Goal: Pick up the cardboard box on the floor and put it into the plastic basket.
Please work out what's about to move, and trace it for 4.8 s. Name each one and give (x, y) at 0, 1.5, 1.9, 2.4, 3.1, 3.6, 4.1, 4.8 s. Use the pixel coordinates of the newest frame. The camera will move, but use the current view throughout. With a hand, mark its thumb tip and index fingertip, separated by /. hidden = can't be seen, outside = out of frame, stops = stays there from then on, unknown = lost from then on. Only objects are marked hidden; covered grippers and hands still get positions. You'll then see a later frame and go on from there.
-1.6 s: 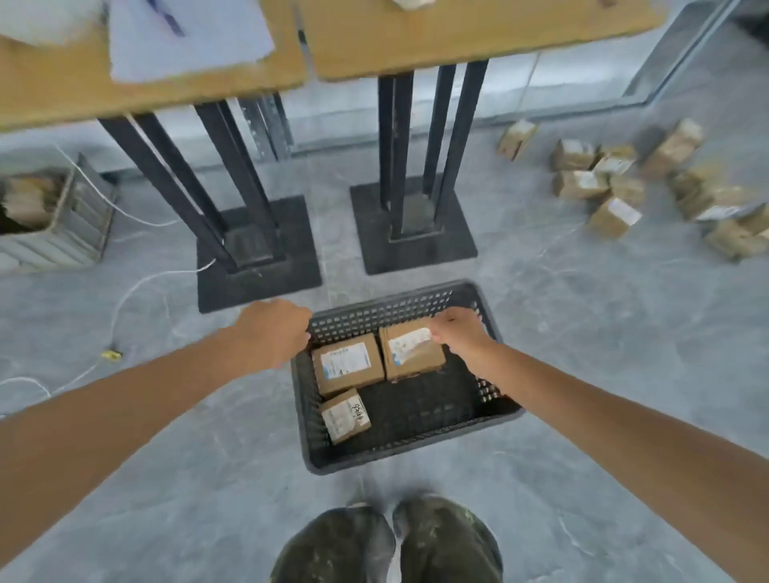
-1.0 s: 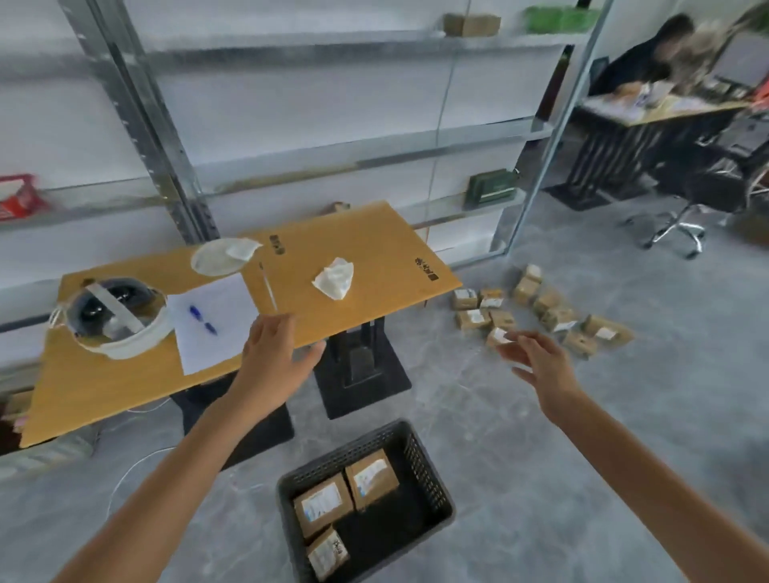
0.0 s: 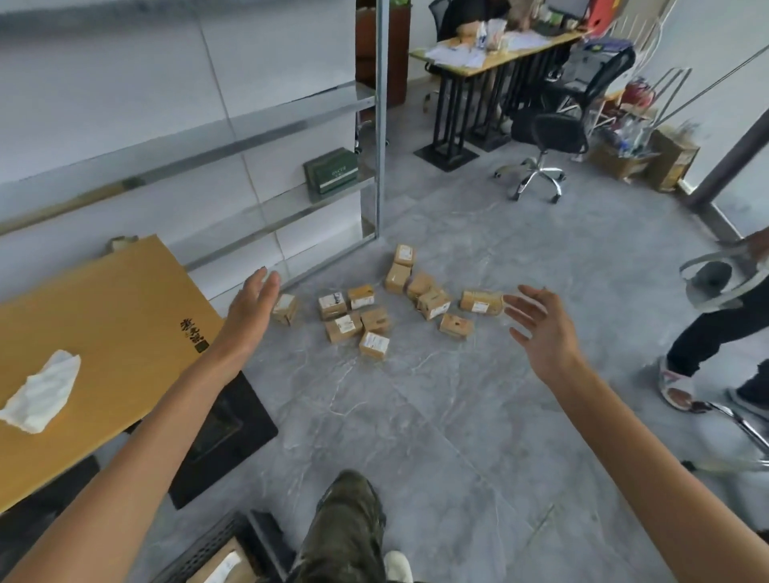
cardboard box with label marked 786: (434, 302) (434, 302) (434, 302) (434, 301) (439, 239) (430, 130) (359, 99) (339, 160)
left hand: (278, 274)/(270, 264) (414, 210)/(417, 221) (414, 246)/(415, 255) (429, 292)/(427, 295) (425, 227)/(425, 231) (414, 113)/(411, 114) (314, 60)/(330, 84) (342, 164)/(313, 163)
right hand: (535, 290)/(513, 289) (481, 229)/(476, 231) (465, 260)/(464, 266) (439, 290)/(444, 287) (452, 216)/(454, 225) (446, 122)/(448, 118) (379, 68)/(376, 81) (384, 130)/(362, 159)

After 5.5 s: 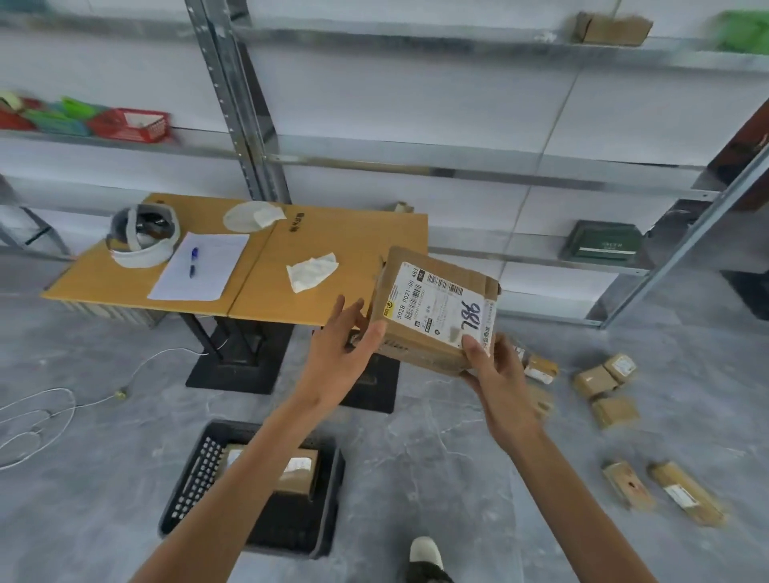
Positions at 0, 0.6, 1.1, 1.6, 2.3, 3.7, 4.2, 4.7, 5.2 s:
cardboard box with label marked 786: (434, 311) (322, 279) (137, 306) (162, 372) (236, 488) (162, 427) hidden hidden hidden
left hand: (383, 317)/(385, 304) (305, 294)/(294, 285) (167, 335)/(173, 335) (165, 393)/(174, 390) (216, 491)/(224, 487) (222, 315)/(229, 302) (292, 262)/(302, 236) (501, 303)/(502, 282) (519, 255)/(518, 244)
right hand: (464, 340)/(466, 329) (381, 309)/(383, 303) (221, 334)/(242, 314) (214, 390)/(216, 387) (256, 496)/(256, 497) (256, 323)/(254, 317) (333, 309)/(320, 298) (622, 380)/(608, 367) (635, 315)/(620, 305)

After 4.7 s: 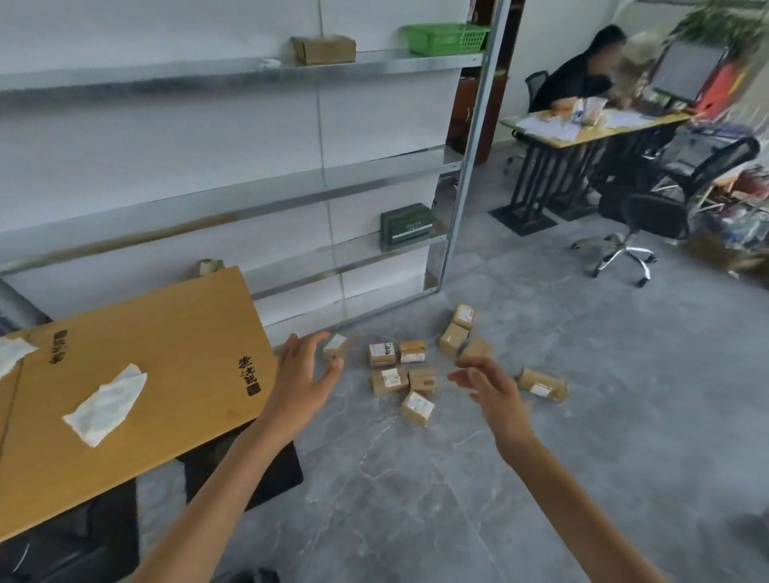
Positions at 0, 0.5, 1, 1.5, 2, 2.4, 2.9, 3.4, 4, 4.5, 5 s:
long flat cardboard box with white labels: (389, 380) (389, 380) (389, 380) (389, 380) (389, 380) (389, 380) (388, 380) (402, 336) (435, 203) (420, 162) (407, 155)
left hand: (340, 356)/(331, 330) (339, 285)/(334, 273) (344, 245)/(345, 244) (361, 255)/(362, 260) (366, 288)/(369, 292) (371, 334)/(370, 341) (378, 379)/(375, 380) (387, 326)/(387, 321) (413, 194)/(409, 199) (394, 152)/(386, 155) (380, 149)/(368, 161)
right hand: (471, 371)/(455, 367) (454, 297)/(440, 294) (417, 241)/(407, 239) (439, 255)/(430, 252) (418, 295)/(413, 297) (417, 336)/(412, 340) (404, 377)/(405, 375) (420, 336)/(420, 333) (450, 200)/(458, 197) (444, 167)/(450, 157) (445, 149)/(444, 144)

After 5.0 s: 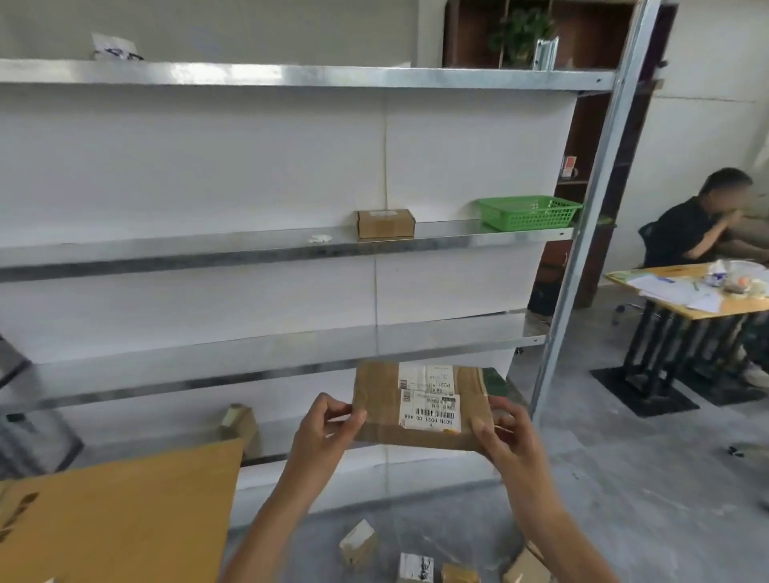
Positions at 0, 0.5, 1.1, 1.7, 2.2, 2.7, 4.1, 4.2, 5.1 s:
long flat cardboard box with white labels: (421, 405) outside outside hidden hidden outside outside outside outside
left hand: (366, 408)/(351, 418) outside outside unknown
right hand: (473, 424)/(480, 402) outside outside unknown

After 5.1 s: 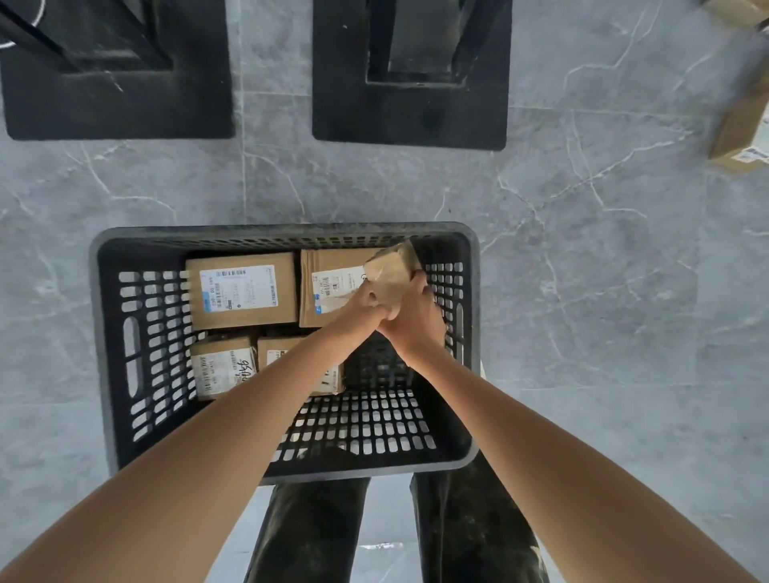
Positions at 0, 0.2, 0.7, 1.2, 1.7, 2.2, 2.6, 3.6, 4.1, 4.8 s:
long flat cardboard box with white labels: (394, 274) (399, 275) (408, 296) (421, 295) stops
left hand: (393, 309)/(381, 282) (399, 305)/(404, 292) (367, 340)/(372, 342) (378, 304)/(389, 299) unknown
right hand: (374, 317)/(417, 275) (382, 308)/(418, 280) (414, 287)/(431, 261) (457, 290)/(432, 280) unknown

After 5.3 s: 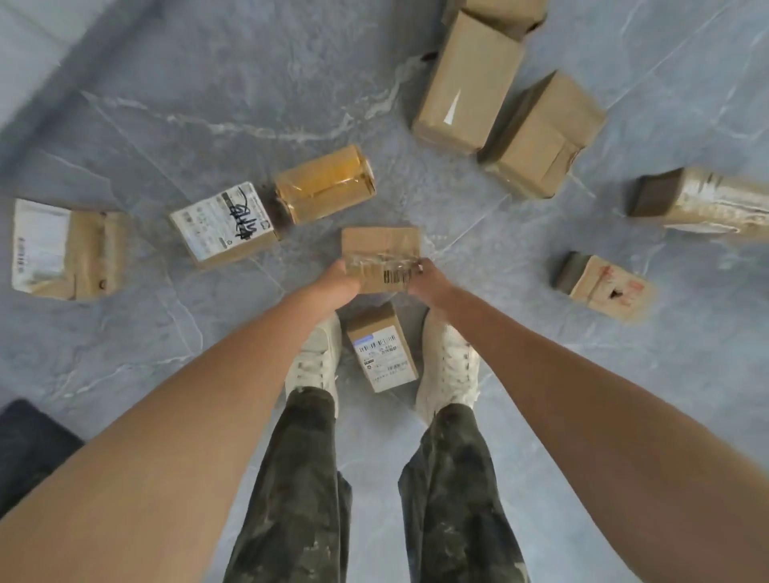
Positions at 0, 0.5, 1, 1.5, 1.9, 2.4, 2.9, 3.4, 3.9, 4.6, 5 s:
taped cardboard box with red print and barcode label: (381, 257) (515, 133) hidden hidden hidden hidden hidden hidden hidden hidden hidden
left hand: (359, 287)/(351, 266) (425, 146)/(411, 12) unknown
right hand: (410, 285)/(409, 271) (666, 193)/(730, 70) unknown

